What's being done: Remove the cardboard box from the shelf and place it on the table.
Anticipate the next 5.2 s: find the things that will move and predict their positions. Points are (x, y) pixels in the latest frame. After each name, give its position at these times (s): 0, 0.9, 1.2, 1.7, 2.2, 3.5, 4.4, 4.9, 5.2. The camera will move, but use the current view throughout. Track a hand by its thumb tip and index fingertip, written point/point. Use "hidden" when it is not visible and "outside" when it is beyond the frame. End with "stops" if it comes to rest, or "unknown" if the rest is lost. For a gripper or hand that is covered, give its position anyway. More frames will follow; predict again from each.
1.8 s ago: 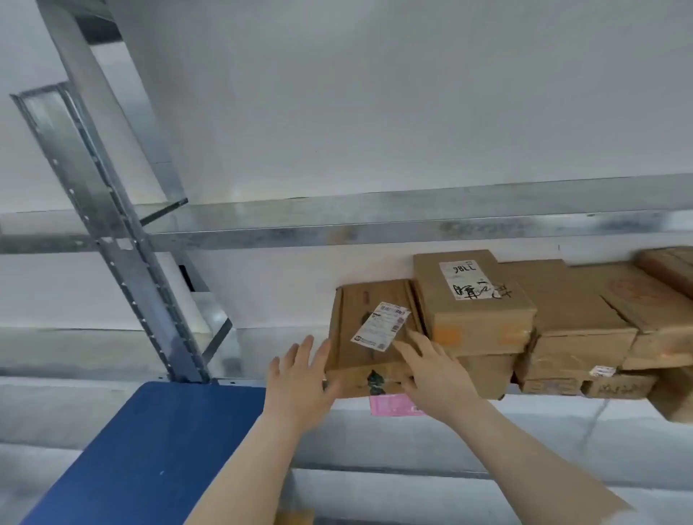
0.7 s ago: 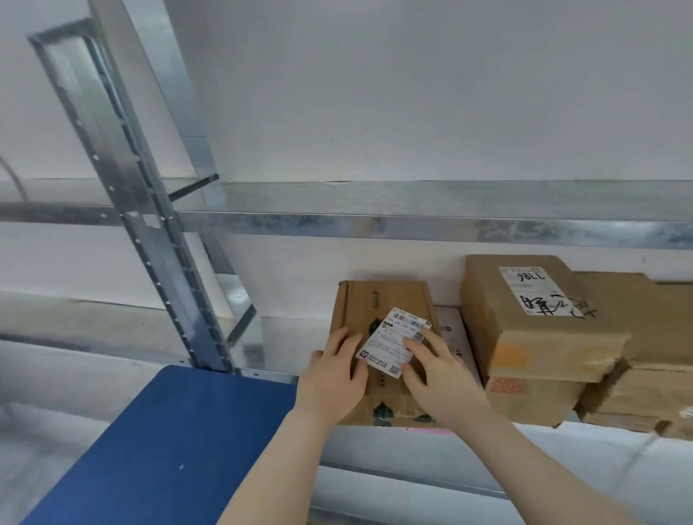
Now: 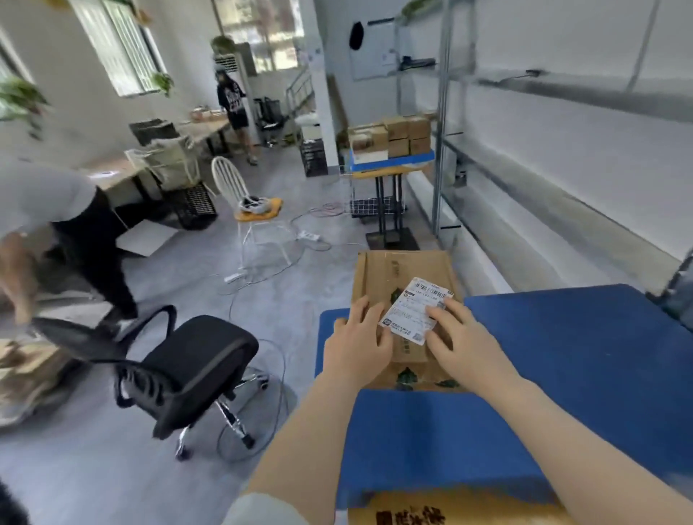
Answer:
flat cardboard box with slanted label: (407, 316) (362, 337) (350, 336) stops
cardboard box with handwritten 7786 label and orange patch: hidden hidden hidden hidden hidden (493, 299) (437, 315) hidden hidden
left hand: (387, 325)/(382, 302) (349, 339)/(346, 316) (544, 336)/(550, 301) unknown
right hand: (428, 331)/(427, 306) (394, 342)/(401, 316) (649, 389)/(685, 350) unknown

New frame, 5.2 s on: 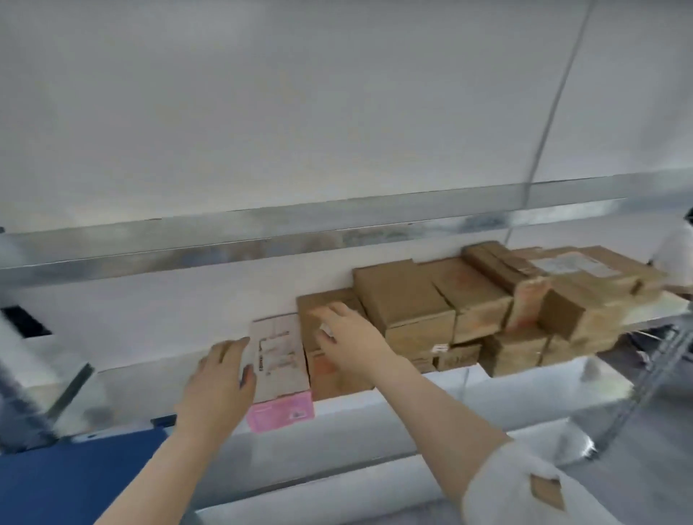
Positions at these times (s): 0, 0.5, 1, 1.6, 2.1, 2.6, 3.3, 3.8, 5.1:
plain creased cardboard box with small sticker: (403, 305) (403, 305) (392, 311) (398, 294) (324, 311) outside outside outside outside
cardboard box with round red stamp: (468, 297) (468, 297) (468, 297) (468, 297) (468, 297) hidden hidden hidden (449, 300)
left hand: (247, 366)/(243, 336) (392, 306)/(385, 290) (385, 309)/(378, 291) (396, 286)/(383, 266) (312, 300)/(292, 280) outside outside outside (444, 300)/(434, 287)
right hand: (319, 330)/(310, 311) (437, 295)/(428, 280) (408, 300)/(400, 281) (415, 283)/(408, 261) (338, 290)/(321, 269) outside outside outside (454, 292)/(446, 279)

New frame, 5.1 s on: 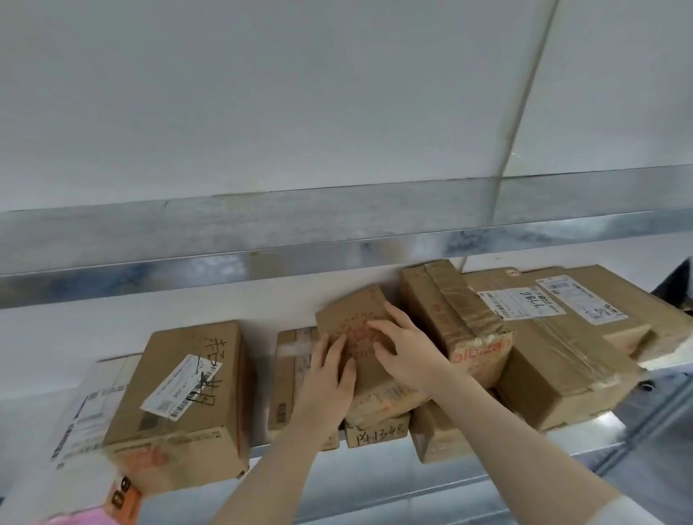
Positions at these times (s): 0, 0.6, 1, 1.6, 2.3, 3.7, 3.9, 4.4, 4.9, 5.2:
cardboard box with round red stamp: (368, 352) (334, 342) (3, 439) outside outside hidden hidden hidden hidden outside
narrow taped cardboard box with red print: (458, 319) (458, 319) (458, 319) (458, 319) (458, 319) (458, 319) (458, 319) (458, 326) (373, 353) (122, 427)
left hand: (353, 357)/(347, 331) (327, 344)/(314, 313) outside unknown
right hand: (373, 343)/(367, 319) (345, 335)/(337, 309) (33, 415)/(9, 384) outside outside (432, 391)/(417, 350) (497, 341)/(479, 307) (465, 312)/(447, 288) (386, 333)/(366, 306) (158, 386)/(128, 353)

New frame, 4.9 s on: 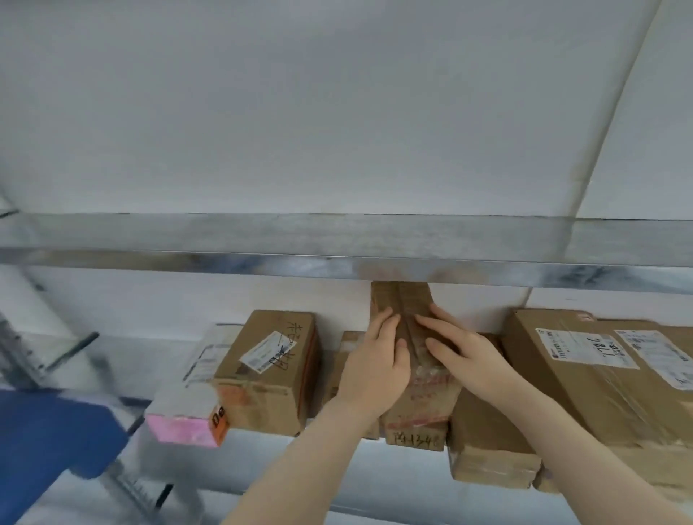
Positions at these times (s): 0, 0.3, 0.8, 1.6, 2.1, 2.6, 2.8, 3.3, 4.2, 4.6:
narrow taped cardboard box with red print: (412, 352) (254, 348) outside outside outside outside outside outside stops
large taped cardboard box with 7786 label: (601, 390) (601, 390) (601, 390) (601, 390) (601, 390) (601, 390) (601, 390) (601, 390) (601, 390) (584, 389)
left hand: (404, 335)/(401, 308) (236, 333)/(237, 304) outside outside outside outside outside (34, 353)/(39, 346) (554, 385)/(547, 355) (591, 382)/(577, 352)
right hand: (426, 339)/(414, 315) (261, 334)/(249, 309) outside outside outside outside outside (91, 344)/(92, 331) (667, 404)/(666, 377) (631, 403)/(622, 374)

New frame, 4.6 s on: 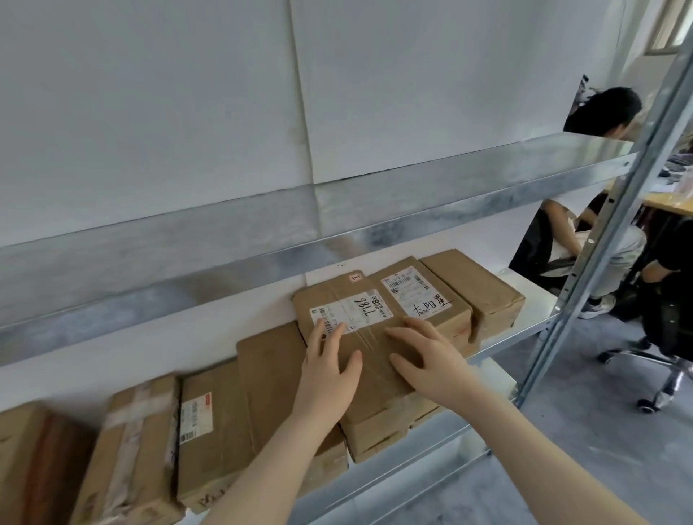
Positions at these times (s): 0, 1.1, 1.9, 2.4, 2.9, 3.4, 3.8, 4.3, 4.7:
large taped cardboard box with 7786 label: (363, 352) outside hidden hidden hidden hidden hidden hidden hidden
left hand: (359, 349)/(346, 320) outside unknown
right hand: (391, 354)/(383, 327) outside unknown

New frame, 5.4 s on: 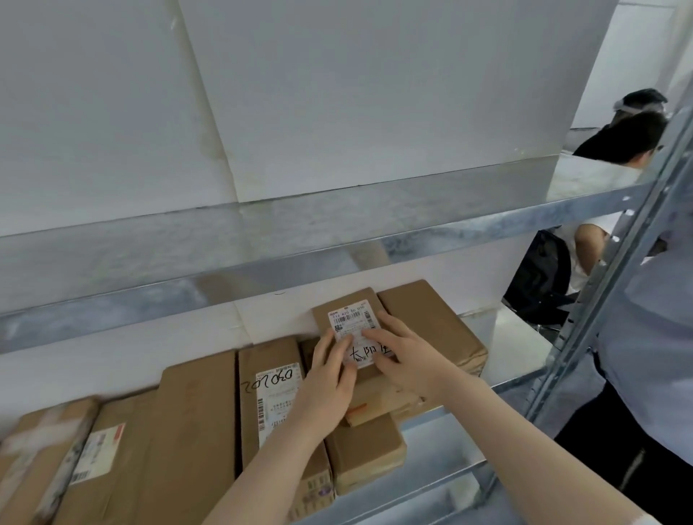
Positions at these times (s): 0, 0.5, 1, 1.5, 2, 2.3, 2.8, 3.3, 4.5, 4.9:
small cardboard box with handwritten Chinese label: (363, 352) (354, 345) (116, 431) hidden hidden hidden hidden hidden hidden hidden
left hand: (354, 357)/(354, 332) (348, 355)/(350, 325) (103, 444)/(102, 396) unknown
right hand: (373, 352)/(364, 325) (370, 350)/(359, 320) (148, 425)/(126, 383) unknown

